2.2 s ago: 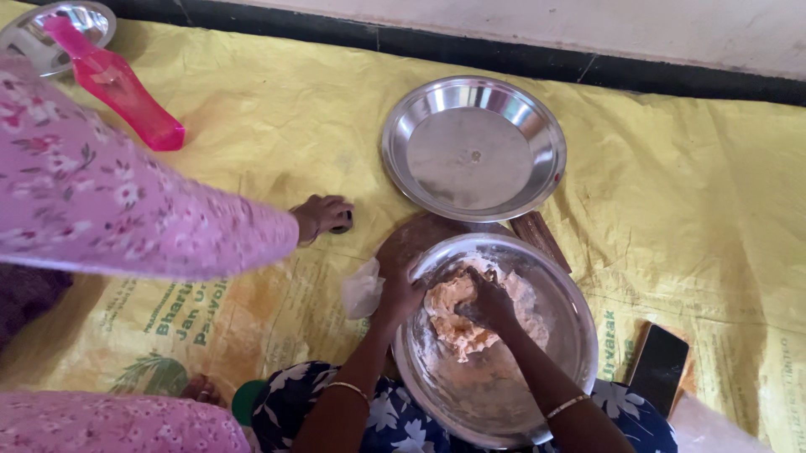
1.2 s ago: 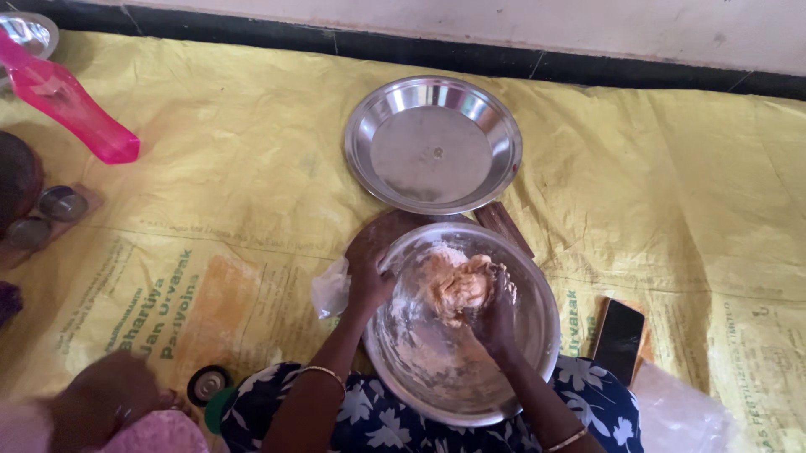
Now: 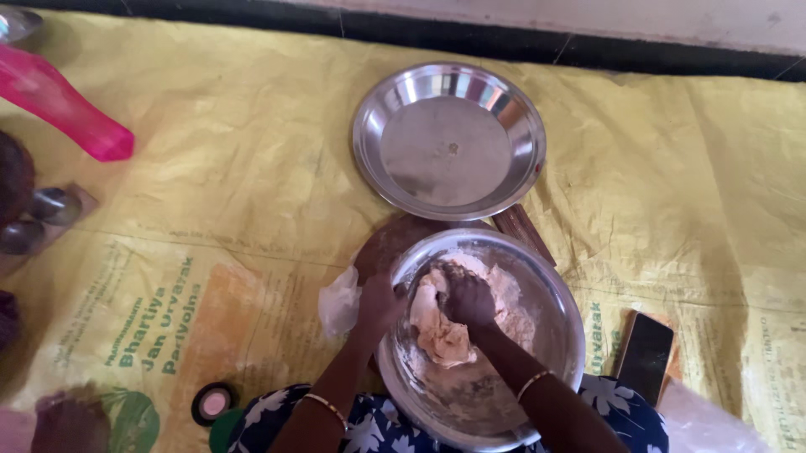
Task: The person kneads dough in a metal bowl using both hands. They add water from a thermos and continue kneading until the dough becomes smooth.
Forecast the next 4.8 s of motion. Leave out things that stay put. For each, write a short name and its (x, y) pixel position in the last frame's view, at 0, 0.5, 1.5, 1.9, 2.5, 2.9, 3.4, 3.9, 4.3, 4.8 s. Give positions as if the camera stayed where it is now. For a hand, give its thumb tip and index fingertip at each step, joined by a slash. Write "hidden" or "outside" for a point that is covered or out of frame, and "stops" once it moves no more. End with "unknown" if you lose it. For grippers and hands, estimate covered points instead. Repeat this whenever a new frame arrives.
dough: (446, 322) (465, 332) (449, 337) (448, 317) (454, 346) (442, 337) (441, 329) (440, 342) (442, 307) (470, 326)
right hand: (441, 294)/(448, 268) (475, 372)/(468, 346) (434, 351)/(405, 318) (446, 300)/(453, 273) (480, 344)/(481, 322) (439, 311)/(445, 282) (439, 296)/(441, 268) (437, 360)/(428, 305) (441, 297)/(451, 261) (494, 365)/(485, 329)

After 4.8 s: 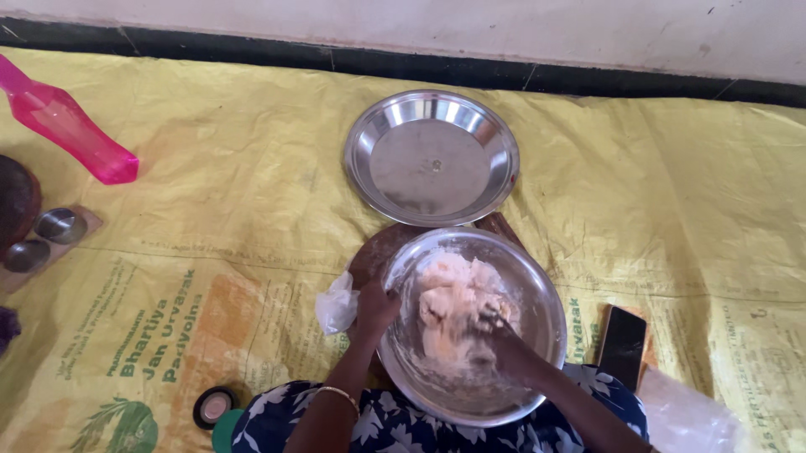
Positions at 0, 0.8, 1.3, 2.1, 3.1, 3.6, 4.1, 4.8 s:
dough: (456, 320) (450, 332) (450, 337) (436, 313) (457, 340) (445, 328) (440, 337) (448, 316)
right hand: (480, 354)/(470, 320) (434, 313)/(415, 292) (450, 346)/(438, 308) (434, 301)/(429, 278) (461, 320)/(463, 286) (445, 306)/(445, 276) (441, 347)/(427, 302) (469, 324)/(465, 294)

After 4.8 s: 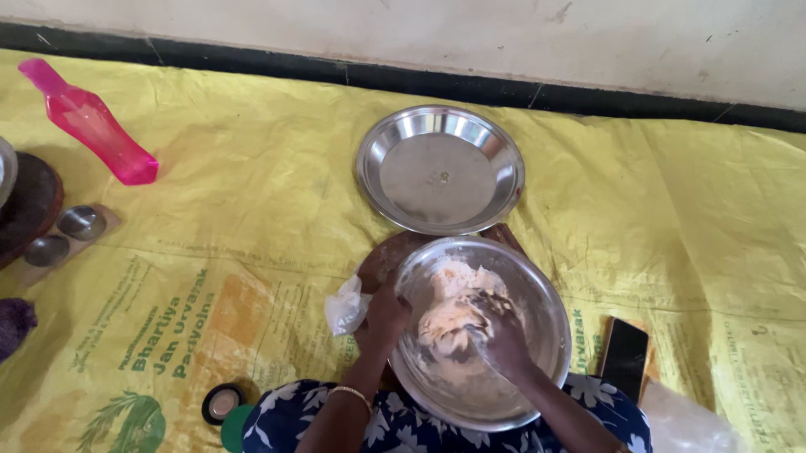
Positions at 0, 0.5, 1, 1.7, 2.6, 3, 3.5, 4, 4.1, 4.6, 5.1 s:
dough: (455, 323) (463, 332) (445, 344) (441, 336) (442, 322) (443, 330) (449, 297) (450, 339) (462, 348) (454, 352) (447, 347)
steel mixing bowl: (477, 332) (475, 335) (469, 333) (471, 330) (478, 330) (479, 333) (478, 324) (460, 333) (462, 333) (468, 342) (464, 336)
left hand: (403, 296)/(394, 265) (402, 297)/(393, 265) (408, 297)/(392, 265) (399, 303)/(385, 272) (403, 299)/(391, 270) (403, 299)/(390, 268) (402, 299)/(391, 280) (387, 303)/(368, 280) (391, 293)/(375, 264) (392, 294)/(391, 266) (391, 293)/(387, 263)
right hand: (475, 332)/(472, 302) (465, 319)/(471, 286) (424, 341)/(422, 312) (443, 331)/(438, 303) (445, 310)/(452, 284) (435, 363)/(437, 311) (438, 303)/(460, 274) (484, 356)/(482, 333) (489, 347)/(490, 325) (445, 321)/(449, 289) (443, 327)/(448, 292)

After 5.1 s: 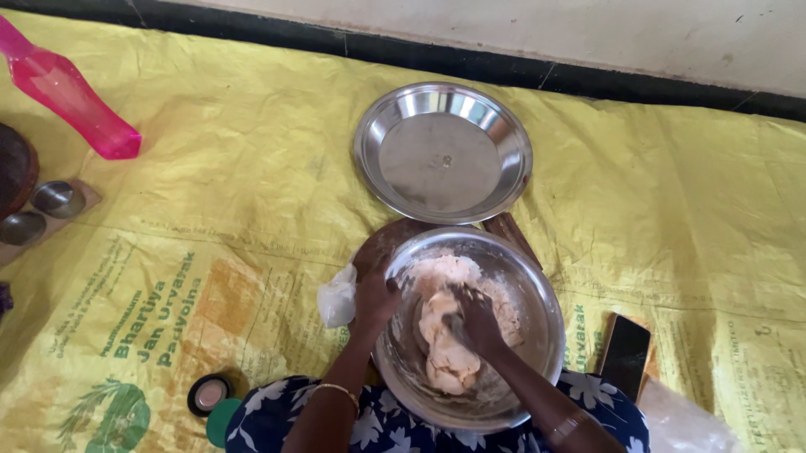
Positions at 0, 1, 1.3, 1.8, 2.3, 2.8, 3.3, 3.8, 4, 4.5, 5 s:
dough: (448, 340) (439, 318) (450, 319) (444, 341) (439, 335) (439, 350) (438, 326) (466, 325) (473, 333) (456, 355) (450, 333)
steel mixing bowl: (467, 330) (474, 325) (471, 328) (472, 336) (471, 337) (472, 336) (481, 325) (479, 331) (478, 327) (484, 336) (481, 335)
left hand: (392, 283)/(389, 252) (395, 288)/(386, 257) (397, 287)/(388, 254) (396, 288)/(386, 259) (396, 291)/(388, 262) (407, 290)/(391, 263) (399, 290)/(391, 269) (401, 293)/(393, 263) (401, 290)/(393, 260) (407, 288)/(402, 257) (407, 288)/(398, 260)
right hand: (445, 318)/(452, 283) (444, 303)/(451, 267) (496, 364)/(478, 333) (453, 317)/(455, 281) (451, 307)/(445, 278) (429, 364)/(418, 321) (426, 299)/(427, 276) (489, 360)/(474, 330) (500, 325)/(502, 297) (440, 348)/(442, 309) (430, 308)/(435, 283)

